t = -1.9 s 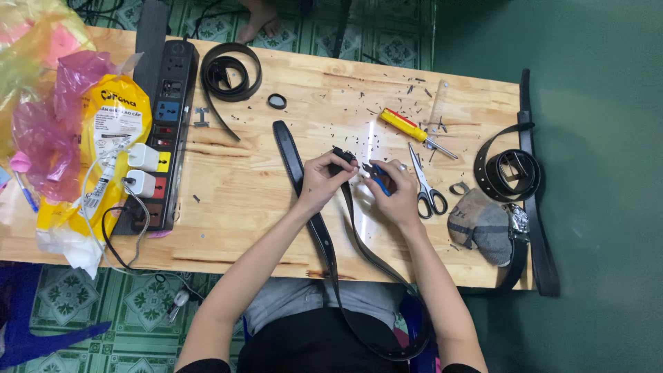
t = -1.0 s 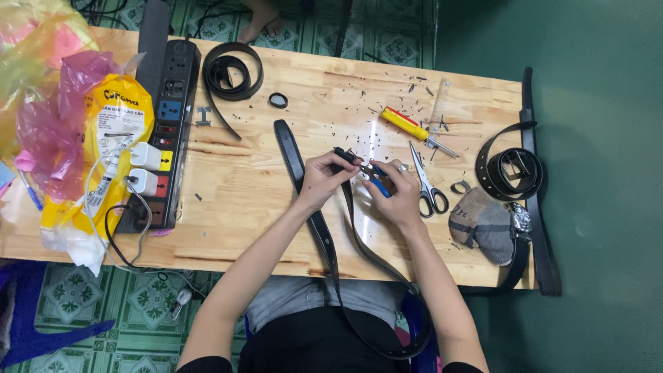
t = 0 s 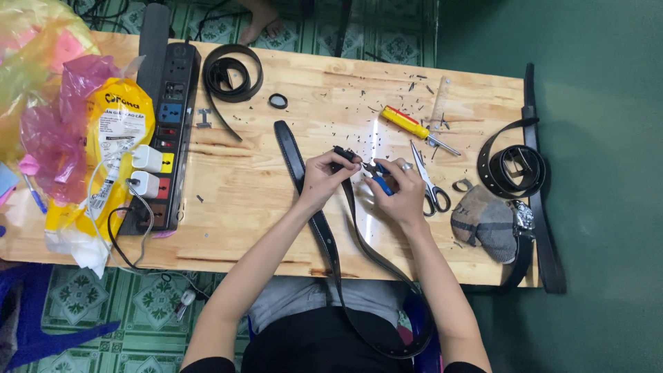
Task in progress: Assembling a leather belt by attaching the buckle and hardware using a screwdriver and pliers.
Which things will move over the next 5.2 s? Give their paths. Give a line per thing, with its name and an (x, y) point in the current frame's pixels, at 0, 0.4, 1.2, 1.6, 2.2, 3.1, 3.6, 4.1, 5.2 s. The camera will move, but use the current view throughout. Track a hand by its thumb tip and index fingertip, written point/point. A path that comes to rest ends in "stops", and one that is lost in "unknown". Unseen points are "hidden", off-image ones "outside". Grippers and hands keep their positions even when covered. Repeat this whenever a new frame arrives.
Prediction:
left hand: (360, 169)/(356, 165) (360, 169)/(356, 165) (360, 171)/(357, 167) (360, 171)/(357, 165) (358, 166)/(355, 161) (358, 168)/(351, 156) (356, 167)/(350, 153) (346, 161)/(349, 148) (349, 162)/(350, 150)

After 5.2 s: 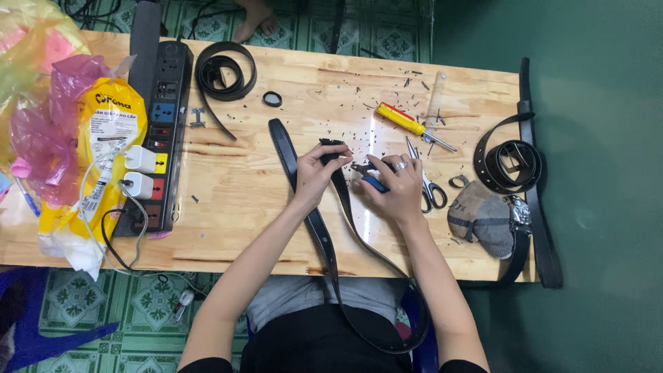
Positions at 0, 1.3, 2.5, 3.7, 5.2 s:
blue-handled pliers: (372, 177) (378, 174) (373, 176) (387, 171) (388, 172)
left hand: (344, 159)/(345, 146) (352, 161)/(347, 148) (355, 167)/(350, 157) stops
right hand: (359, 177)/(368, 158) (362, 174)/(375, 155) (358, 176)/(370, 155) (371, 172)/(376, 156) (370, 172)/(370, 160)

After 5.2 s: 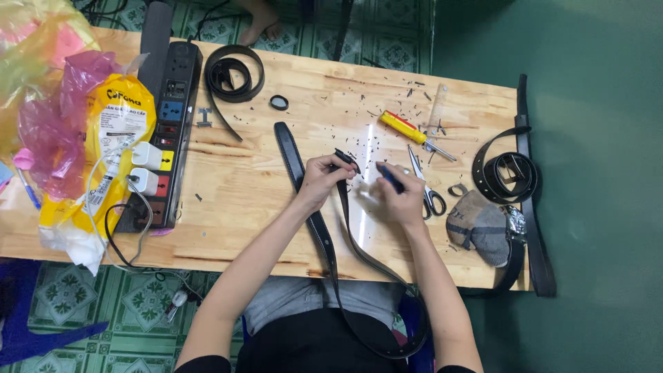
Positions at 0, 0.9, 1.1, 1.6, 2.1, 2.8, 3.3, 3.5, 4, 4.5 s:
blue-handled pliers: (391, 178) (377, 182) (377, 182) (377, 181) (377, 181) (382, 179) (376, 181) stops

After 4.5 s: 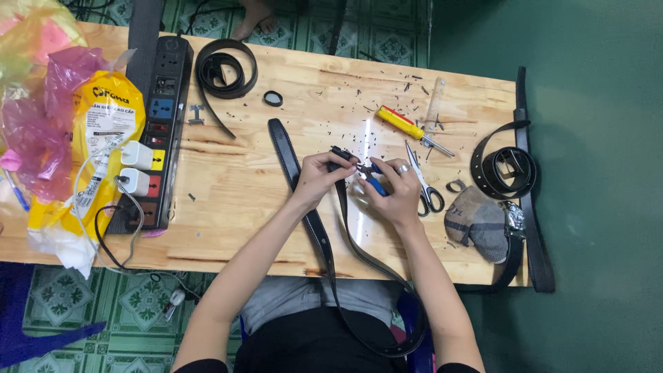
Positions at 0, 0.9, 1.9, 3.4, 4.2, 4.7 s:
right hand: (359, 178)/(370, 159) (360, 179)/(365, 162) (362, 181)/(362, 170) (361, 180)/(362, 170) (358, 179)/(365, 161) (359, 180)/(364, 166)

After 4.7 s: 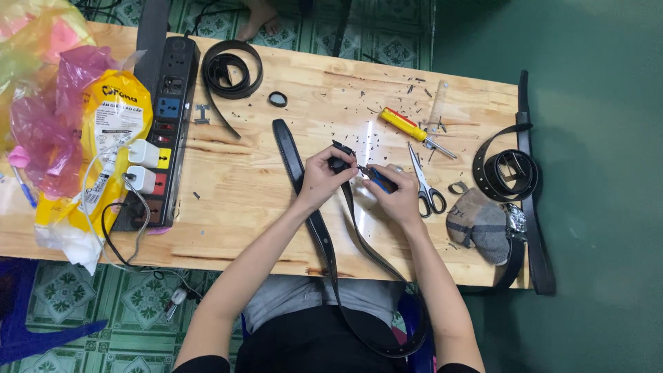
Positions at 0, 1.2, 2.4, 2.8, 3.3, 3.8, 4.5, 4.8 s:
right hand: (362, 181)/(368, 167) (362, 180)/(373, 161) (362, 181)/(371, 163) (372, 171)/(384, 155) (372, 173)/(386, 158) (367, 176)/(380, 159) (364, 178)/(372, 162) (363, 180)/(370, 166)

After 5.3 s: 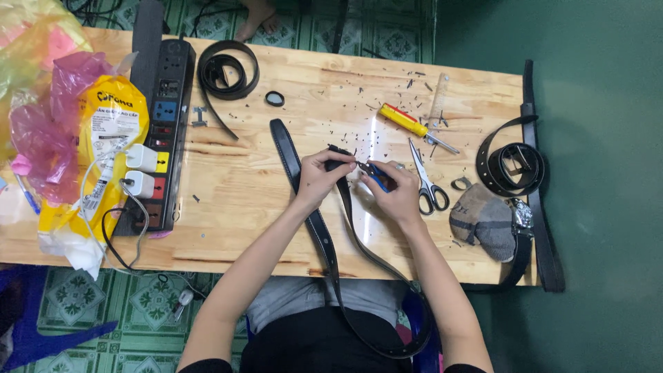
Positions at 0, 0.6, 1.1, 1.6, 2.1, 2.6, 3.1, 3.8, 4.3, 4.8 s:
left hand: (355, 167)/(352, 155) (355, 167)/(353, 155) (356, 164)/(355, 154) (355, 163)/(355, 153) (353, 167)/(352, 157) (353, 168)/(353, 159) (353, 162)/(350, 151) (346, 166)/(346, 156) (348, 165)/(348, 158) (342, 161)/(342, 158)
right hand: (363, 177)/(367, 163) (361, 177)/(365, 163) (362, 175)/(367, 163) (361, 176)/(366, 165) (360, 175)/(365, 164) (362, 177)/(366, 168) (372, 166)/(386, 152) (362, 173)/(377, 158) (369, 170)/(380, 152) (368, 172)/(384, 150)

